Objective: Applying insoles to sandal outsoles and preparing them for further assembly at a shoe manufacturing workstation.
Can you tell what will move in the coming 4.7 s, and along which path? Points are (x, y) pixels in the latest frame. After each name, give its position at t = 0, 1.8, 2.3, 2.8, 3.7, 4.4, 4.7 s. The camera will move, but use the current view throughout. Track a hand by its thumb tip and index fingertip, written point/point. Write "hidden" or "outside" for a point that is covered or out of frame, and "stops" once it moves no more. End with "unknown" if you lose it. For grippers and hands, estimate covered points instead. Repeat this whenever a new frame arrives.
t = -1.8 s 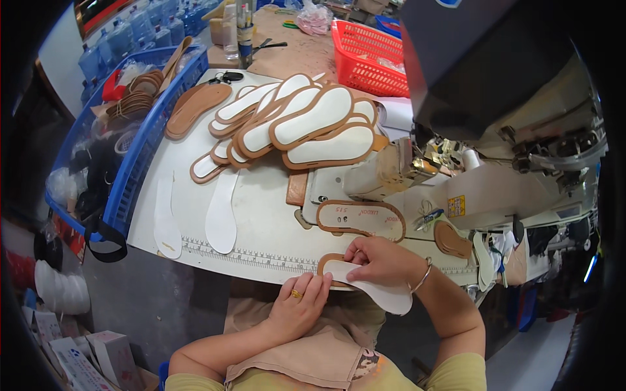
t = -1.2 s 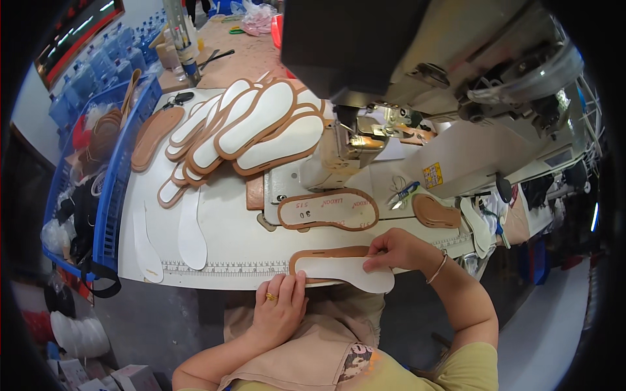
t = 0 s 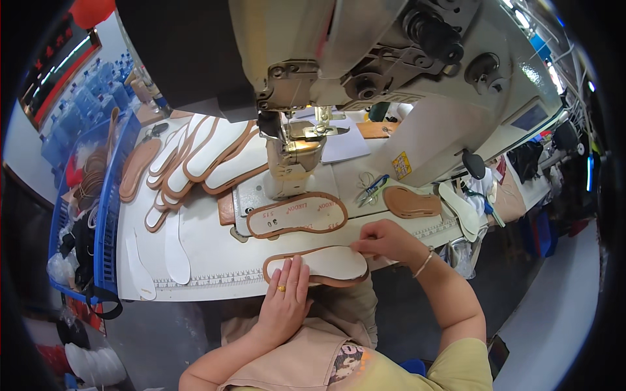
brown sandal outsole: (317, 267) (315, 269) (309, 271) (302, 268) (304, 268) (305, 270) (306, 264)
white insole: (318, 266) (313, 270) (309, 272) stops
left hand: (308, 302)/(305, 266) (310, 294)/(310, 281) (299, 267)/(293, 238) (298, 267)/(283, 236) (301, 268)/(292, 245) (304, 267)/(295, 252) (303, 267)/(294, 257)
right hand: (353, 248)/(365, 252) (305, 265)/(313, 261) (310, 260)/(313, 257) (310, 269)/(307, 263) (309, 263)/(310, 260) (310, 265)/(313, 262) (316, 263)/(317, 260)

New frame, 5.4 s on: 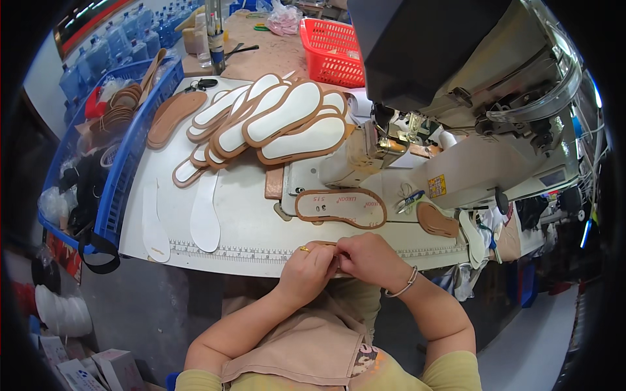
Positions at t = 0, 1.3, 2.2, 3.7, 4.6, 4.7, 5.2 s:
brown sandal outsole: (333, 254) (358, 260) (348, 259) stops
white insole: hidden (357, 266) (349, 261) (343, 258) stops
left hand: (336, 259)/(334, 251) (324, 261)/(335, 253) (364, 280)/(376, 261) (359, 272)/(367, 262) (354, 278)/(367, 273) (354, 277)/(368, 273) (368, 268)/(369, 265)
right hand: (340, 257)/(342, 254) (405, 245)/(402, 248) (389, 274)/(391, 266) (374, 282)/(375, 278) stops

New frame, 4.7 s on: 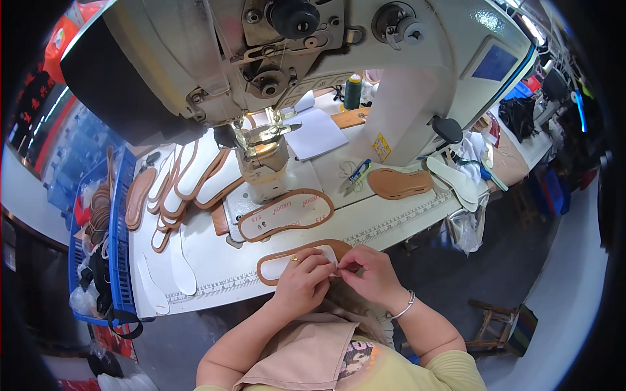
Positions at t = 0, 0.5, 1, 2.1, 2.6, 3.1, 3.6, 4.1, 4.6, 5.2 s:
white insole: (301, 262) (298, 263) (326, 257) (327, 255) (326, 258) (328, 256) (328, 258) (314, 261) (311, 254) (313, 252)
left hand: (324, 276)/(333, 268) (330, 264)/(332, 260) (327, 250)/(320, 255) (329, 248)/(323, 253) (328, 246)/(324, 256) (329, 248)/(324, 257) (329, 246)/(326, 256) (314, 270)/(311, 259) (306, 284)/(303, 271) (308, 286)/(305, 271)
right hand: (342, 271)/(343, 264) (343, 271)/(343, 267) (345, 281)/(349, 277) (337, 274)/(334, 273) (334, 308)/(340, 302) (333, 274)/(339, 269) (339, 320)/(341, 317) (364, 260)/(364, 257) (368, 244)/(368, 227) (374, 281)/(372, 279)

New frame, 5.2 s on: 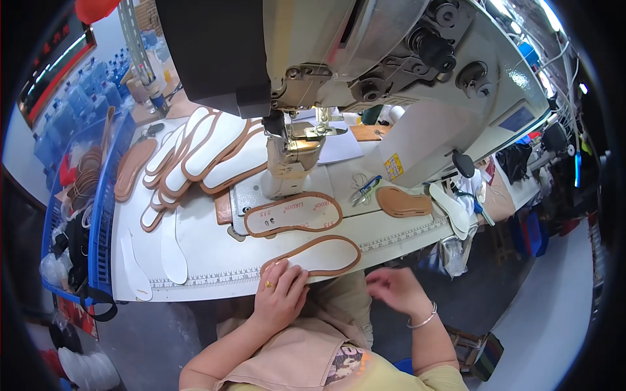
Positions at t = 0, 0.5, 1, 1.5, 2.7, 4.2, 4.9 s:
brown sandal outsole: (313, 257) (313, 260) (313, 261) (311, 261) (308, 261) (260, 248) (201, 151)
white insole: (315, 256) (314, 259) (314, 260) (312, 260) (310, 261) (262, 248) (200, 150)
white insole: (135, 267) (135, 267) (135, 267) (135, 267) (135, 267) (135, 267) (126, 257)
left hand: (304, 289)/(305, 273) (306, 303)/(306, 275) (317, 304)/(317, 274) (316, 302)/(316, 274) (313, 297)/(316, 275) (240, 274)/(242, 247) (166, 259)/(141, 244)
right hand: (370, 291)/(367, 289) (378, 243)/(377, 237) (393, 238)/(393, 236) (382, 242)/(386, 237) (340, 259)/(347, 257) (346, 278)/(358, 243) (330, 230)/(331, 203)

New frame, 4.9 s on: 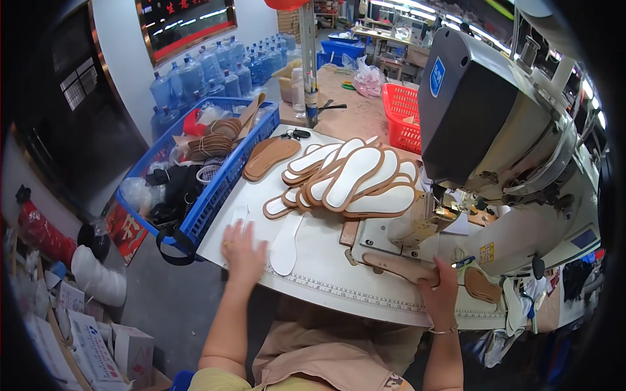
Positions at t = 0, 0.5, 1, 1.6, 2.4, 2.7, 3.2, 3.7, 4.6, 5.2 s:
brown outsole with printed underside: (399, 267) (383, 296) (377, 289) (387, 295) (387, 295) (387, 295) (381, 299) (394, 306) (389, 303) (386, 302)
white insole: (236, 227) (285, 239) (371, 309) (395, 338) (397, 334) (413, 326) (417, 315) (394, 305) stops
left hand: (267, 247)/(251, 223) (285, 241)/(292, 233) (368, 313)/(370, 300) (388, 341)/(388, 340) (375, 333)/(378, 330) (386, 333)/(392, 325) (355, 316)/(357, 301) (343, 322)/(349, 313) (340, 325)/(349, 317) (342, 321)/(346, 318)
right hand: (421, 285)/(432, 264) (385, 326)/(400, 295) (388, 303)/(385, 275) (385, 353)/(396, 321) (416, 350)/(447, 325) (417, 329)/(422, 319) (410, 311)/(395, 304) (394, 303)/(378, 302) (390, 302)/(374, 300) (399, 311)/(387, 291)

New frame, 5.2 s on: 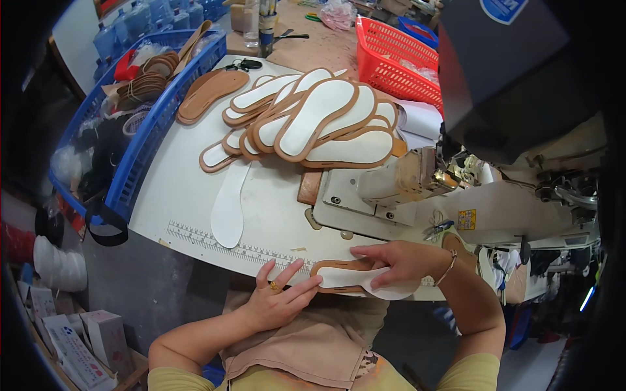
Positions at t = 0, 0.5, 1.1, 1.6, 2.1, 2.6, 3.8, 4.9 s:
brown outsole with printed underside: (357, 274) (362, 269) (360, 271) (353, 268) (356, 268) (351, 268) (312, 123) (312, 123)
white insole: (367, 282) (364, 276) (361, 272) (358, 268) (359, 268) (347, 269) (312, 122) (312, 122)
white insole: (229, 206) (229, 206) (229, 206) (229, 206) (229, 206) (229, 206) (281, 272) (378, 280)
brown sandal outsole: (210, 93) (210, 93) (210, 93) (210, 93) (210, 93) (210, 93) (210, 93) (214, 153)
yellowish backing paper: hidden hidden hidden (424, 291) (438, 268) (436, 310) hidden hidden
left hand: (305, 295)/(310, 291) (310, 293)/(324, 280) (315, 296)/(330, 279) (343, 303)/(361, 276) (354, 296)/(368, 275) (369, 300)/(396, 262) (294, 255)/(286, 232) (189, 197)/(197, 185)
right hand: (373, 285)/(356, 258) (394, 275)/(395, 270) (388, 268)/(395, 261) (392, 262)/(401, 255) (434, 253)/(443, 250) (430, 295)/(442, 283) (333, 274)/(335, 255) (386, 254)/(380, 254)

